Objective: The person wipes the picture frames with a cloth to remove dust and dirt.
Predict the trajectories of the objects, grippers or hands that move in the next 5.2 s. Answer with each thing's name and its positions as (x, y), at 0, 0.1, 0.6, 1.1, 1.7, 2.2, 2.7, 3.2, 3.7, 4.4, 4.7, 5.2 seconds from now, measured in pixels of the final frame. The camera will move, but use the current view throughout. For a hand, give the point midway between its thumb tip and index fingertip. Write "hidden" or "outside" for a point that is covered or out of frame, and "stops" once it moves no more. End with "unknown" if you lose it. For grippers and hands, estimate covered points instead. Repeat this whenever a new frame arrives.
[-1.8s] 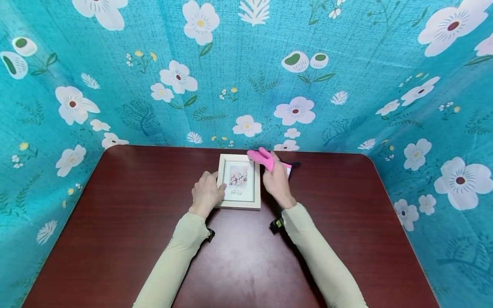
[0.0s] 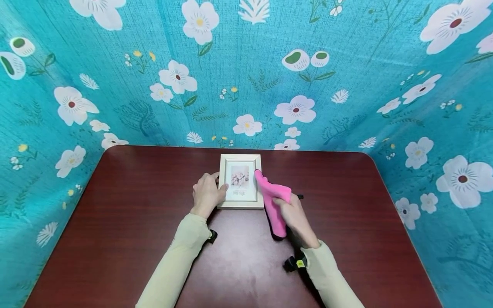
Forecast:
pink cleaning cloth with black trim: (274, 199) (278, 201) (295, 167) (268, 164) (269, 175) (272, 188) (273, 201) (277, 214) (296, 195) (264, 160) (267, 162) (269, 172)
right hand: (276, 197) (280, 197) (300, 162) (269, 165) (269, 178) (272, 189) (274, 202) (277, 214) (302, 191) (264, 158) (262, 166) (263, 176)

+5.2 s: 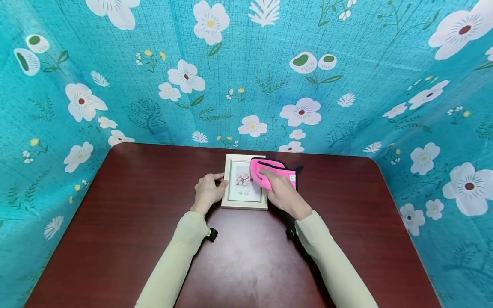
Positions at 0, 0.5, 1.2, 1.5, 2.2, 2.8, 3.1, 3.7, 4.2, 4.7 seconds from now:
pink cleaning cloth with black trim: (273, 173) (274, 185) (276, 200) (276, 208) (277, 159) (273, 169) (275, 177) (276, 189) (277, 198) (276, 205)
right hand: (267, 177) (270, 191) (273, 209) (278, 212) (280, 157) (270, 172) (271, 181) (272, 196) (274, 206) (275, 208)

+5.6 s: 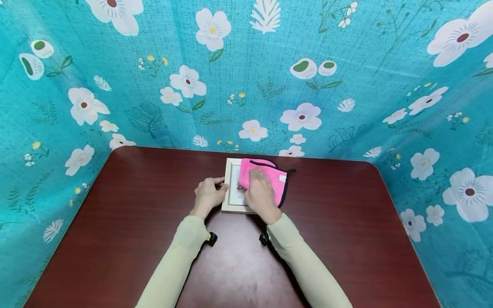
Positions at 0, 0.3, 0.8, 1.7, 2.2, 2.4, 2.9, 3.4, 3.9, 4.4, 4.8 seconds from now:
pink cleaning cloth with black trim: (264, 177) (259, 177) (249, 177) (255, 174) (276, 166) (263, 181) (258, 186) (253, 185) (243, 184) (252, 178) (279, 159)
right hand: (256, 179) (249, 179) (239, 178) (258, 168) (280, 166) (262, 181) (250, 188) (244, 189) (235, 187) (259, 171) (282, 160)

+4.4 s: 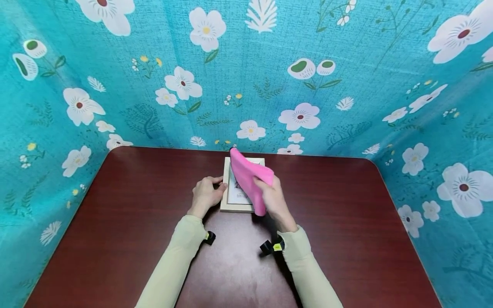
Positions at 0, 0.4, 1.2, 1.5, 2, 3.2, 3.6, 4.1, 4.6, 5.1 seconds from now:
pink cleaning cloth with black trim: (250, 179) (277, 160) (262, 185) (259, 185) (254, 185) (271, 176) (266, 194) (258, 198) (253, 198) (249, 196)
right hand: (257, 172) (281, 161) (252, 190) (248, 190) (243, 192) (275, 166) (261, 198) (247, 206) (241, 205) (236, 203)

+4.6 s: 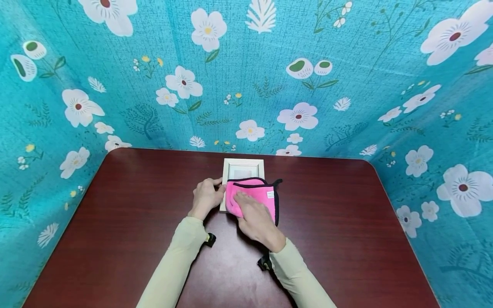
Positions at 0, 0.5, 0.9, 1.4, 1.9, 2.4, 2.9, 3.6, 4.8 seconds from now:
pink cleaning cloth with black trim: (252, 197) (249, 195) (247, 196) (265, 188) (270, 180) (259, 196) (254, 197) (250, 198) (246, 204)
right hand: (240, 204) (235, 202) (240, 196) (269, 181) (274, 181) (250, 201) (243, 203) (238, 204) (243, 205)

